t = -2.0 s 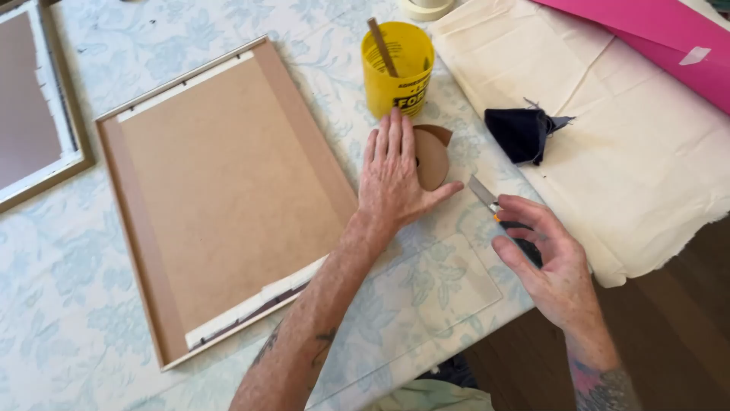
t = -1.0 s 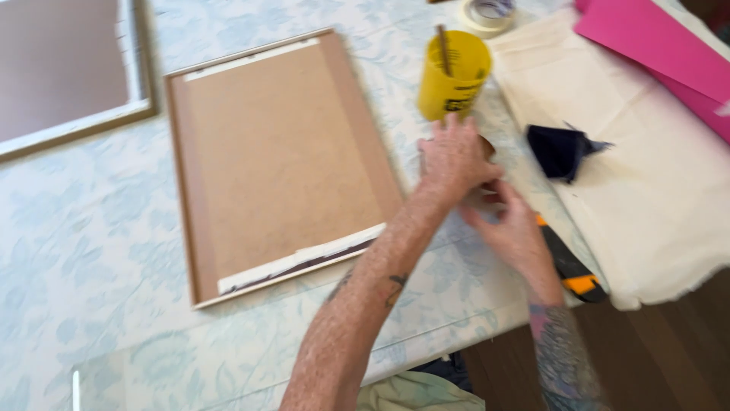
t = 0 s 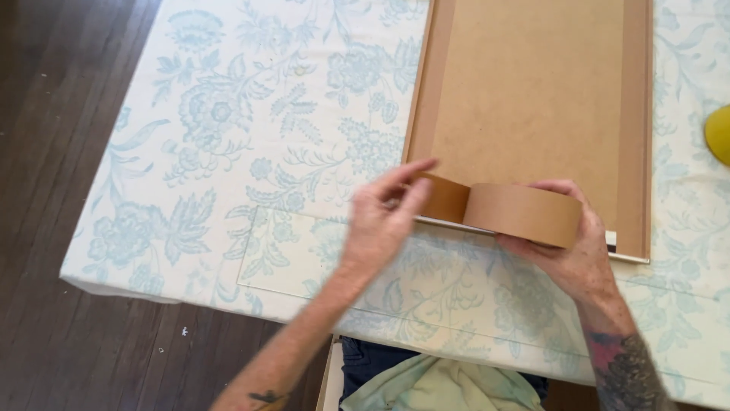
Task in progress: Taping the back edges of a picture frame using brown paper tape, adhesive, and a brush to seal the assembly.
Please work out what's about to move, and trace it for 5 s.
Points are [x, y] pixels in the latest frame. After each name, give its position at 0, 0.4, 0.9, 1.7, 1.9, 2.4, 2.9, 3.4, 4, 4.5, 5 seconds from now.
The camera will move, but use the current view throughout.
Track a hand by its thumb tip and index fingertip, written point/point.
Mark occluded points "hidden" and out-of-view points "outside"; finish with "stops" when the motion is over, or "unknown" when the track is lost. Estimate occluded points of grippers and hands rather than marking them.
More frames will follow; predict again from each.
roll of brown paper tape: [522, 213] [516, 200] [528, 201] [539, 210] [544, 211] [539, 208] [536, 209] [654, 239] outside outside [722, 261]
left hand: [426, 186]/[436, 161] [391, 196]/[390, 177] [398, 207]/[398, 197] [397, 207]/[396, 199] [394, 201]/[393, 200] [395, 207]/[398, 202] [400, 203]/[398, 204] [406, 217]/[407, 208] [395, 220]/[398, 217] stops
right hand: [502, 240]/[533, 190] [501, 231]/[532, 188] [513, 233]/[546, 185] [525, 240]/[557, 190] [528, 241]/[564, 191] [523, 241]/[557, 186] [517, 242]/[552, 197] [643, 276]/[667, 220] [722, 300]/outside [718, 302]/outside [711, 300]/[726, 240]

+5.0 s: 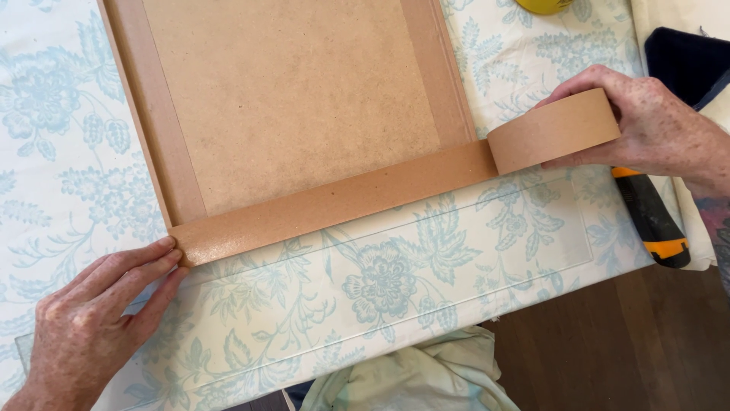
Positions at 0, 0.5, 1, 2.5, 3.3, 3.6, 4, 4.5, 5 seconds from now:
roll of brown paper tape: [553, 131] [539, 140] [547, 131] [697, 124] stops
left hand: [177, 267]/[175, 262] [180, 266]/[175, 258] [97, 273]/[88, 242] [610, 293]/[599, 281] [652, 186]/[655, 161] [645, 162]/[642, 141] [627, 159]/[625, 139] [651, 171]/[644, 145] [673, 191]/[681, 184]
right hand: [562, 173]/[557, 100] [550, 173]/[539, 111] [543, 169]/[545, 104] [636, 132]/[654, 41] [655, 186]/[646, 154] [656, 160]/[641, 145] [683, 154]/[661, 129] [655, 163]/[645, 147] [661, 177]/[674, 167]

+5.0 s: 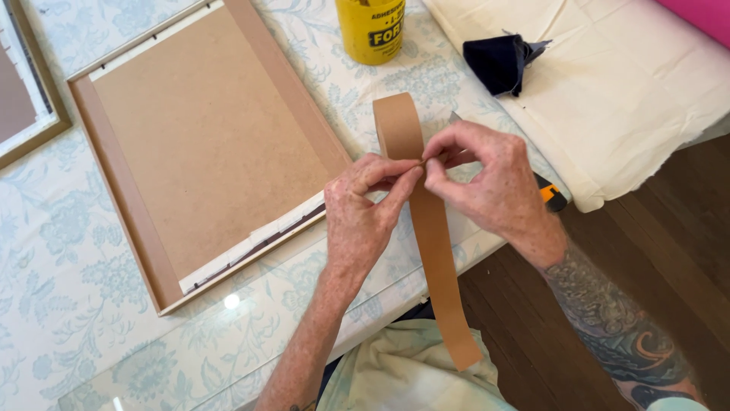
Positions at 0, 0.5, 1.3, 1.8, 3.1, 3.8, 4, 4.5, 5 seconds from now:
black and orange utility knife: [543, 190] [543, 190] [543, 190] [543, 190] [543, 190] [517, 165] [526, 180] [496, 163] [498, 147]
left hand: [419, 169]/[419, 164] [416, 184]/[414, 174] [413, 179]/[413, 175] [418, 182]/[419, 176] [426, 200]/[429, 192] [394, 179]/[394, 168] [392, 173]/[392, 162] [419, 182]/[417, 163] [426, 182]/[411, 181]
right hand: [425, 162]/[424, 154] [466, 166]/[457, 154] [432, 179]/[431, 172] [437, 179]/[439, 169] [435, 193]/[438, 188] [514, 186]/[513, 144] [537, 197]/[522, 163] [499, 180]/[482, 145] [497, 155]/[479, 128]

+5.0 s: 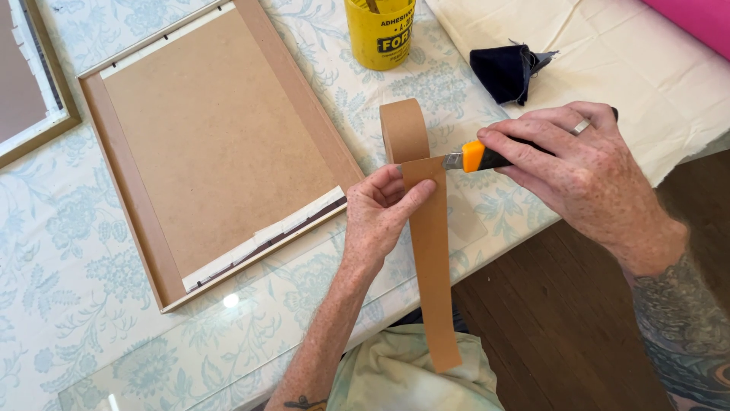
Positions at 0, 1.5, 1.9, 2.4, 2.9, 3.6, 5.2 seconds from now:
black and orange utility knife: [502, 153] [492, 159] [542, 126] [504, 156] [513, 171] stops
roll of brown paper tape: [404, 131] [404, 131] [404, 131] [404, 131] [394, 127] [355, 128] [371, 118]
strip of brown paper tape: hidden hidden [409, 283] [420, 224] [396, 211] [295, 304] [255, 290]
foam brush with wooden handle: [373, 7] [373, 7] [373, 7] [373, 7] [373, 7] hidden outside
left hand: [430, 186]/[415, 184] [426, 183]/[419, 177] [428, 186]/[426, 177] [398, 117]/[396, 102] [330, 132]/[340, 151] [197, 339]/[200, 332] [409, 59]/outside
right hand: [501, 161]/[484, 134] [495, 172]/[482, 140] [542, 159]/[557, 105] [490, 160]/[494, 115] [414, 128]/[401, 87] [369, 113]/[402, 99] outside

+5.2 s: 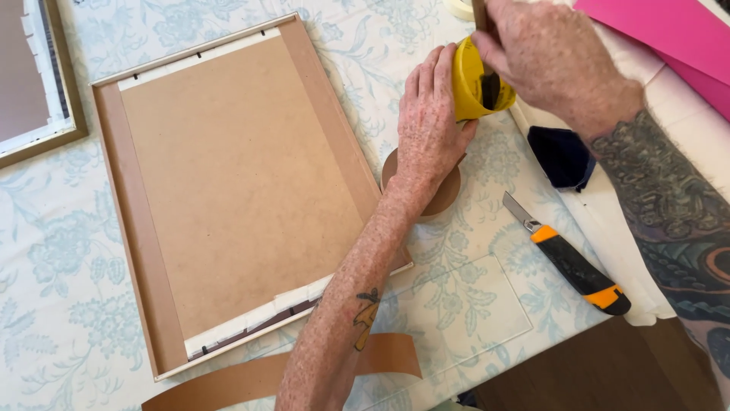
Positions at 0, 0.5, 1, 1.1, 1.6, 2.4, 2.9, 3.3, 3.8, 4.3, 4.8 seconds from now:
strip of brown paper tape: [279, 371] [279, 371] [279, 371] [279, 371] [322, 406] [318, 399] stops
foam brush with wooden handle: [486, 57] [496, 55] [521, 297] outside outside outside outside outside outside outside outside
left hand: [474, 124]/[452, 47] [480, 115]/[430, 44] [342, 301]/[284, 252] outside/[158, 398] outside outside outside outside outside outside outside
right hand: [476, 33]/[493, 23] [544, 30]/[532, 28] [604, 295]/[576, 260] [517, 364]/[492, 347] outside/[298, 398] outside/[288, 406] outside outside outside [369, 398]/[373, 390] [441, 369]/[443, 355]

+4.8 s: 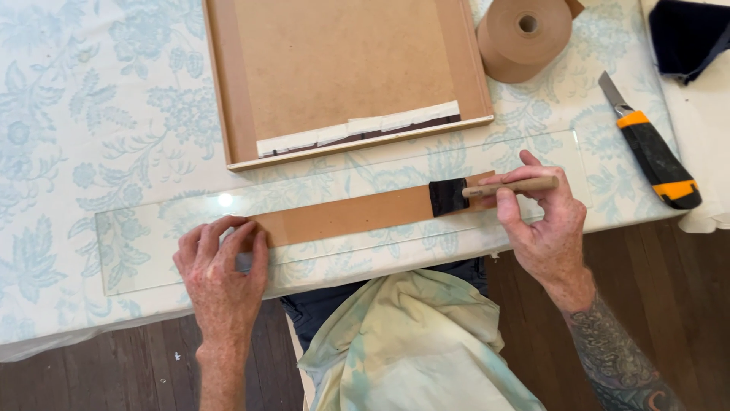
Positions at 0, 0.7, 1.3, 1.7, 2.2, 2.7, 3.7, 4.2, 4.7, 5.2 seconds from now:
strip of brown paper tape: [365, 212] [365, 212] [365, 212] [391, 207] [387, 208] [387, 208] [387, 208] [387, 208] [360, 218] [361, 214]
foam brush with wooden handle: [488, 191] [540, 203] [633, 171] [445, 138] [298, 192] [235, 240] [223, 235] [310, 78] hidden hidden
left hand: [259, 234]/[257, 229] [262, 238]/[257, 229] [266, 241]/[264, 231] [383, 258]/[336, 224] [419, 277]/[373, 251] [419, 258]/[369, 239] [415, 262]/[367, 236] [405, 259]/[371, 235] [391, 248]/[367, 230] [386, 224]/[363, 215]
right hand: [503, 190]/[507, 181] [557, 201]/[568, 189] [678, 161]/[681, 154] [447, 141]/[453, 118] [302, 210]/[291, 183] [225, 245]/[235, 223] [220, 244]/[218, 223] [307, 79]/[304, 52] unknown

